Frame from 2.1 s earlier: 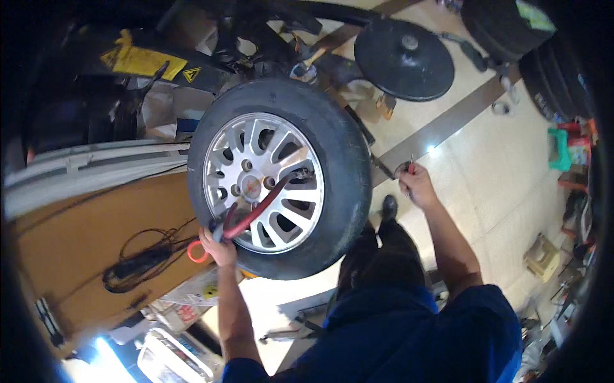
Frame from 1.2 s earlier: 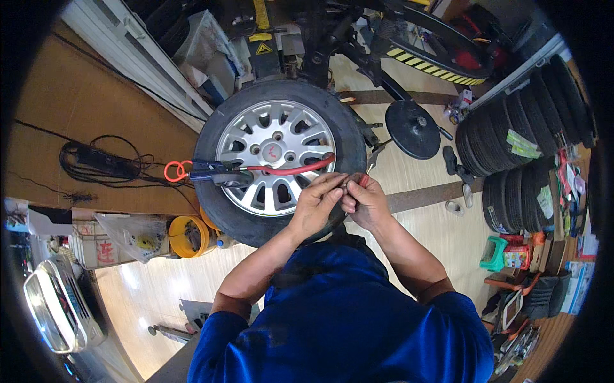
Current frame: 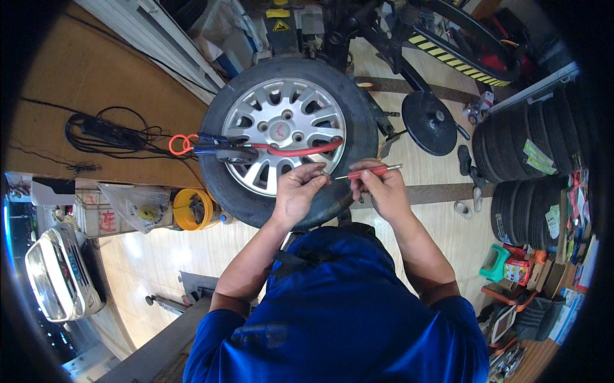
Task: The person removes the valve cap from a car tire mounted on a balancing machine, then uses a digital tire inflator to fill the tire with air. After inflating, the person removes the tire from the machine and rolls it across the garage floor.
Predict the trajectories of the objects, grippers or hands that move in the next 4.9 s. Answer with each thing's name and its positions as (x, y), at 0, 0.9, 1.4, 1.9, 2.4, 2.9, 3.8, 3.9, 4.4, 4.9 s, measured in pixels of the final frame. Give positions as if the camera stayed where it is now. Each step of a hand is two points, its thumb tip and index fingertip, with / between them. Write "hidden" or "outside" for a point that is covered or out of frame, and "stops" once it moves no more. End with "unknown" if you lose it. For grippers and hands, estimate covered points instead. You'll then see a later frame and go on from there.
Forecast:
red-handled valve core tool: (369, 172) (355, 169) (353, 169) (368, 176) (385, 158) (337, 135) (350, 126) (351, 125) (333, 124) (331, 127)
left hand: (324, 177)/(325, 170) (323, 189)/(323, 178) (322, 189)/(321, 170) (334, 184)/(329, 166) (334, 148)/(336, 143) (325, 163)/(324, 141) (341, 138)/(338, 137) (343, 138)/(340, 135) (339, 149)/(333, 142) (339, 144)/(335, 134)
right hand: (361, 172)/(351, 168) (343, 176)/(344, 170) (337, 178)/(333, 176) (353, 180)/(348, 179) (369, 160)/(366, 159) (331, 143)/(333, 141) (342, 142)/(338, 139) (346, 132)/(339, 123) (330, 129)/(331, 122) (331, 131)/(327, 124)

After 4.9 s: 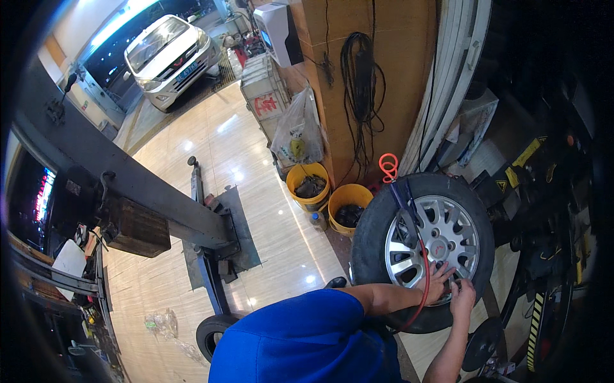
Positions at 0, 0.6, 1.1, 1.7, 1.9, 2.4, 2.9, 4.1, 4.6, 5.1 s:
red-handled valve core tool: (458, 285) (457, 288) (454, 286) (453, 285) (456, 291) (454, 292) (471, 324) hidden hidden hidden
left hand: (443, 295)/(447, 287) (442, 295)/(447, 286) (441, 295)/(445, 287) (442, 295)/(446, 287) (440, 296)/(441, 290) (441, 298)/(443, 292) (438, 290)/(442, 276) (435, 283)/(429, 277) (386, 285)/(403, 284) (393, 204)/(418, 205)
right hand: (455, 287)/(459, 280) (453, 290)/(456, 285) (452, 288)/(457, 283) (451, 288)/(455, 284) (453, 290)/(456, 288) (450, 293)/(453, 291) (468, 318)/(466, 318) (394, 323)/(386, 327) (386, 333)/(386, 332) (390, 357)/(386, 360)

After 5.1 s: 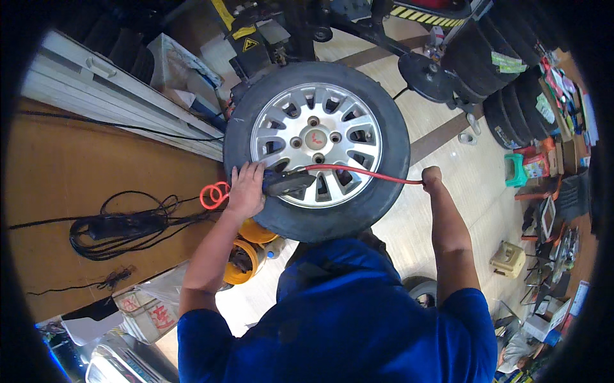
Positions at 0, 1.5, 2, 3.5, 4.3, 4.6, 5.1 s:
digital tire inflator with red hose: (287, 181) (286, 247) (291, 257) (281, 250) (277, 206) stops
left hand: (260, 194)/(262, 164) (266, 229)/(268, 212) (273, 247)/(276, 231) (285, 255)/(280, 236) (283, 225)/(279, 215) (284, 222)/(277, 215) (284, 222)/(274, 211)
right hand: (424, 176)/(427, 179) (284, 238)/(299, 233) (290, 248)/(307, 250) (382, 130)/(389, 124) (374, 133)/(375, 131) (378, 134)/(376, 130) (381, 130)/(382, 126)

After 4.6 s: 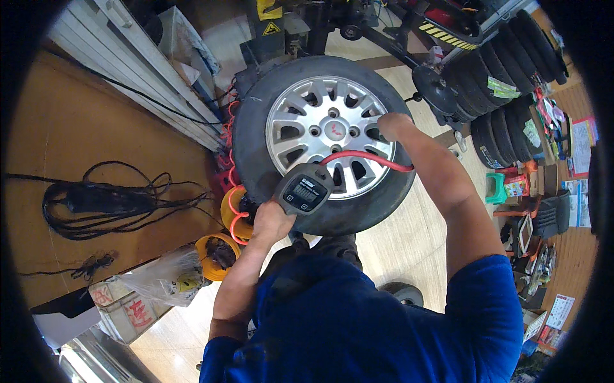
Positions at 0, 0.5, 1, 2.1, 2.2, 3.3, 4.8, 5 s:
digital tire inflator with red hose: (303, 191) (308, 192) (316, 216) (318, 208) (317, 208) (319, 204) (305, 237) (306, 238)
left hand: (294, 212)/(284, 205) (294, 212)/(283, 200) (293, 226)/(291, 204) (298, 218)/(292, 207) (298, 218)/(292, 208) (297, 216)/(292, 206) (274, 218)/(276, 196) (275, 218)/(280, 198)
right hand: (391, 135)/(389, 131) (394, 131)/(394, 129) (389, 133)/(386, 129) (391, 131)/(394, 133) (391, 130)/(394, 132) (390, 132)/(392, 132) (379, 127)/(380, 121) (309, 223)/(325, 223)

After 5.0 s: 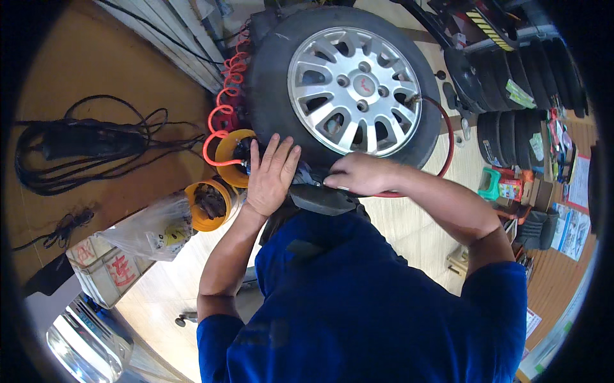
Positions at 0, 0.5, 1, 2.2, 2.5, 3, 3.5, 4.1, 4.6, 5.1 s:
digital tire inflator with red hose: (320, 196) (319, 215) (310, 212) (311, 188) (316, 154) (316, 153) (308, 152) (314, 166) (318, 156) (326, 156)
left hand: (287, 169)/(297, 147) (289, 192)/(300, 170) (274, 204)/(285, 184) (278, 193)/(285, 171) (290, 175)/(294, 157) (295, 172)/(296, 158) (296, 168)/(292, 158) (294, 173)/(290, 158) (291, 155)/(292, 139) (291, 149)/(291, 136)
right hand: (327, 180)/(341, 182) (318, 207)/(326, 206) (410, 101)/(417, 97) (421, 97)/(420, 95) (418, 99)/(421, 102) (418, 101)/(422, 105) (417, 97)/(419, 103) (415, 101)/(417, 104) (418, 109)/(418, 112) (423, 111)/(426, 113)

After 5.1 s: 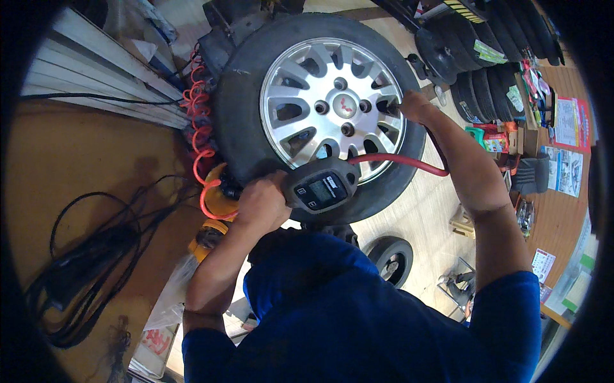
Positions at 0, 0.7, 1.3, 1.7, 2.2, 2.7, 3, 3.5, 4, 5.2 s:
digital tire inflator with red hose: (319, 187) (320, 177) (316, 173) (310, 169) (315, 186) (318, 186) (319, 187) (322, 187) (328, 192) (323, 190)

